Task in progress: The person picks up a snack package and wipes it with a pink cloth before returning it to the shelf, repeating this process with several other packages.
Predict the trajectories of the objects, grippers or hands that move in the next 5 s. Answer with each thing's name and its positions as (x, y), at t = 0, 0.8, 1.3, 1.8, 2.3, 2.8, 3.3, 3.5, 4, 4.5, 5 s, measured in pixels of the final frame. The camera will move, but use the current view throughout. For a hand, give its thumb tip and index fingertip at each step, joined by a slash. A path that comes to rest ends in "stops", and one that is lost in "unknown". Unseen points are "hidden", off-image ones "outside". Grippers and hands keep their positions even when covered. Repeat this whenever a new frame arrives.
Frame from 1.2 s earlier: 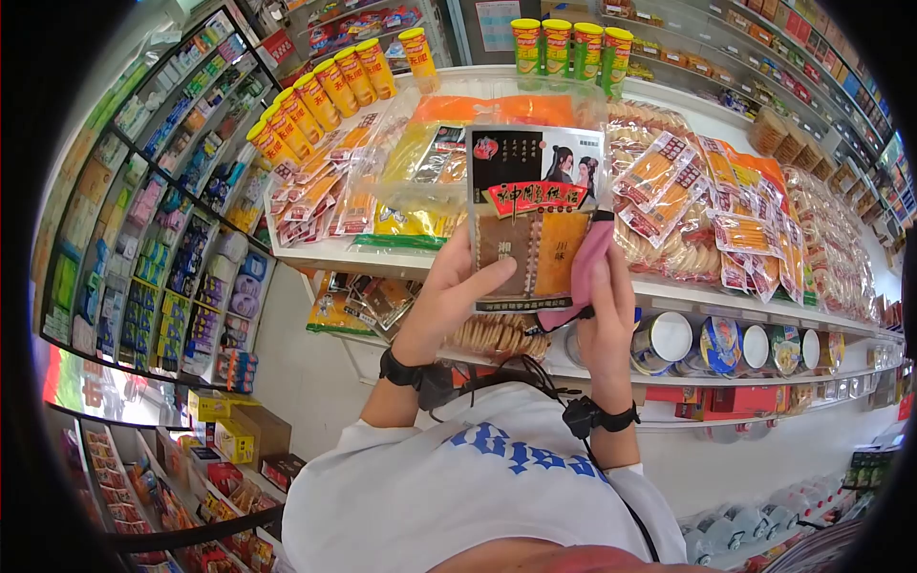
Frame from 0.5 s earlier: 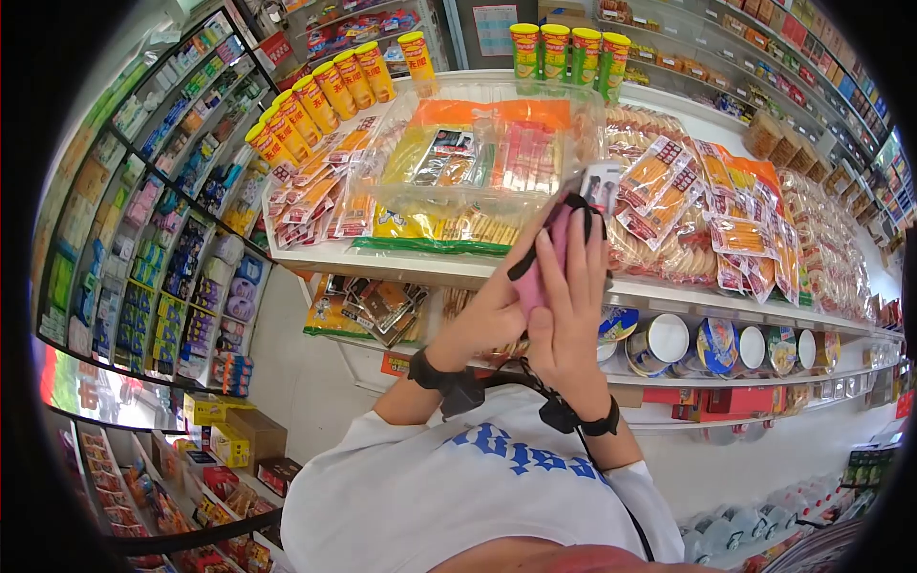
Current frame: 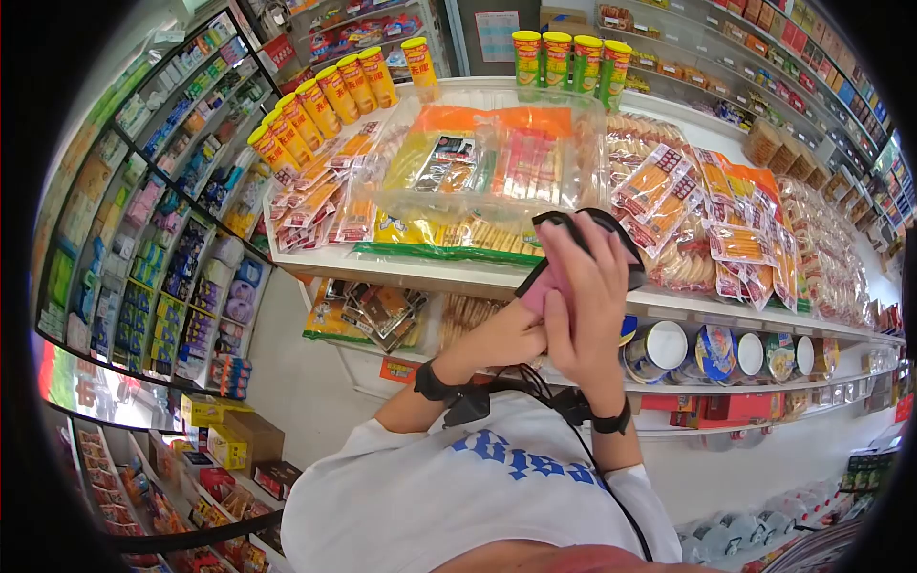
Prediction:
black and orange snack package: (573, 269) (552, 256) (560, 241) (534, 263) (551, 227) (525, 235) (521, 220) (520, 208) (518, 205) (555, 221) (443, 166)
pink cloth with black trim: (570, 261) (592, 263) (558, 270) (568, 296) (585, 286) (585, 284) (619, 277) (581, 289) (594, 290) (602, 295) (606, 294)
left hand: (562, 322)/(575, 259) (529, 237)/(537, 202) (537, 260)/(556, 232) (513, 223)/(532, 213) (567, 270)/(568, 236) (539, 243)/(538, 225) (528, 242)/(524, 221) (529, 233)/(527, 215) (533, 244)/(519, 213) (530, 260)/(530, 226) (443, 227)/(431, 204)
right hand: (559, 290)/(569, 225) (581, 264)/(585, 231) (538, 299)/(567, 232) (564, 292)/(570, 263) (586, 294)/(587, 259) (575, 281)/(597, 237) (619, 259)/(621, 248) (578, 274)/(578, 264) (586, 279)/(583, 275) (586, 286)/(585, 272) (593, 285)/(597, 279)

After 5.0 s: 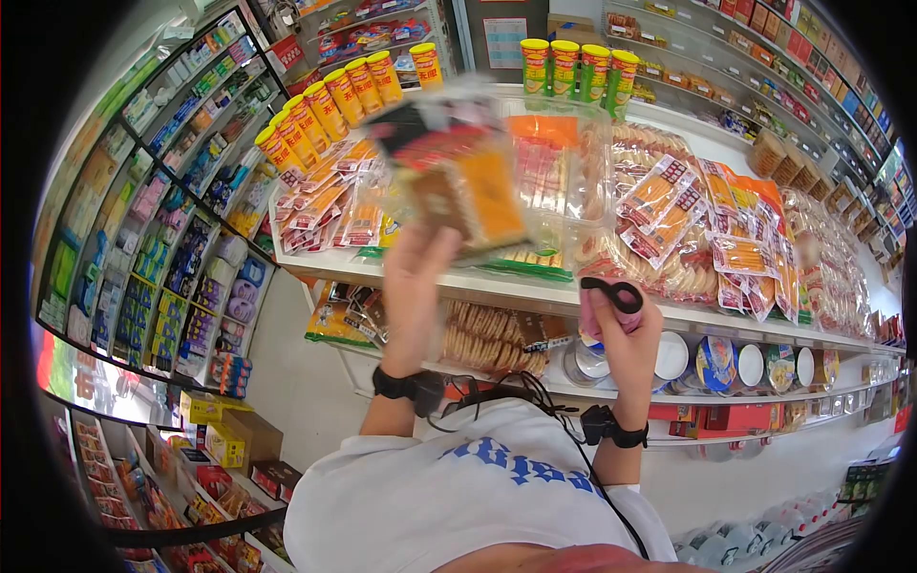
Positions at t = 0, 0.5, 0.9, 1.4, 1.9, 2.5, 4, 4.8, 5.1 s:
black and orange snack package: (451, 175) (304, 277) (373, 307) (365, 306) stops
pink cloth with black trim: (609, 305) (610, 299) (613, 301) (622, 318) (662, 345) (686, 359) (657, 314) (606, 292) (559, 320)
black and orange snack package: (454, 171) (454, 171) (454, 171) (454, 171) (454, 171) (463, 172) (469, 123) (545, 304) (526, 276)
left hand: (450, 235)/(438, 211) (317, 289)/(311, 287) (370, 307)/(365, 306) (302, 255)/(305, 247) (473, 158)/(459, 160) (460, 195)/(452, 183) (456, 151)/(454, 149) (543, 282)/(537, 254) (521, 235)/(519, 222)
right hand: (597, 296)/(601, 290) (602, 284)/(603, 279) (608, 281)/(607, 281) (632, 298)/(621, 293) (683, 328)/(665, 314) (714, 342)/(698, 329) (675, 307)/(680, 293) (599, 277)/(601, 263) (548, 314)/(550, 293)

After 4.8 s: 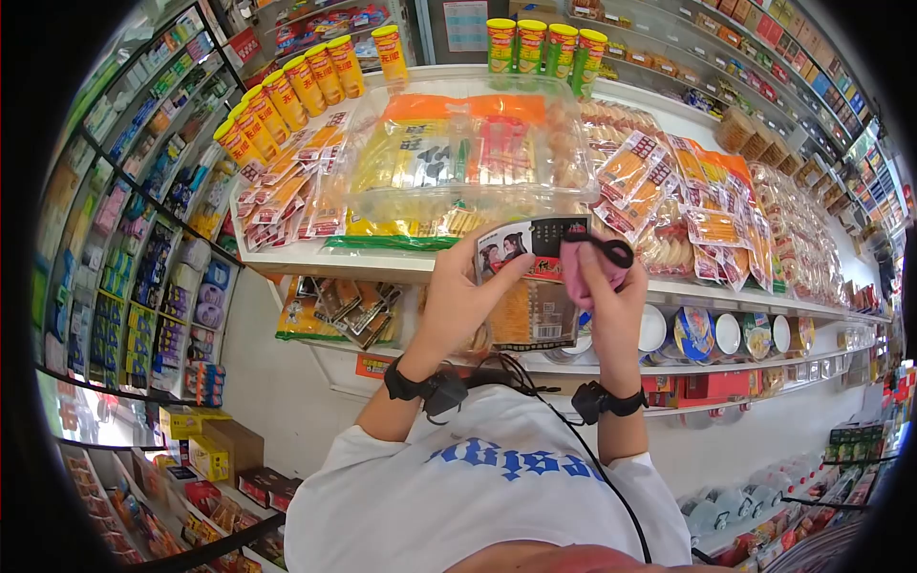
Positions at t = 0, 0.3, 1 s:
pink cloth with black trim: (592, 266) (543, 298) (565, 256)
black and orange snack package: (532, 282) (512, 254) (553, 221)
left hand: (527, 260)/(519, 231) (503, 211)/(499, 199) (526, 226)/(564, 240)
right hand: (584, 252)/(584, 238) (533, 292)/(532, 271) (558, 262)/(575, 205)

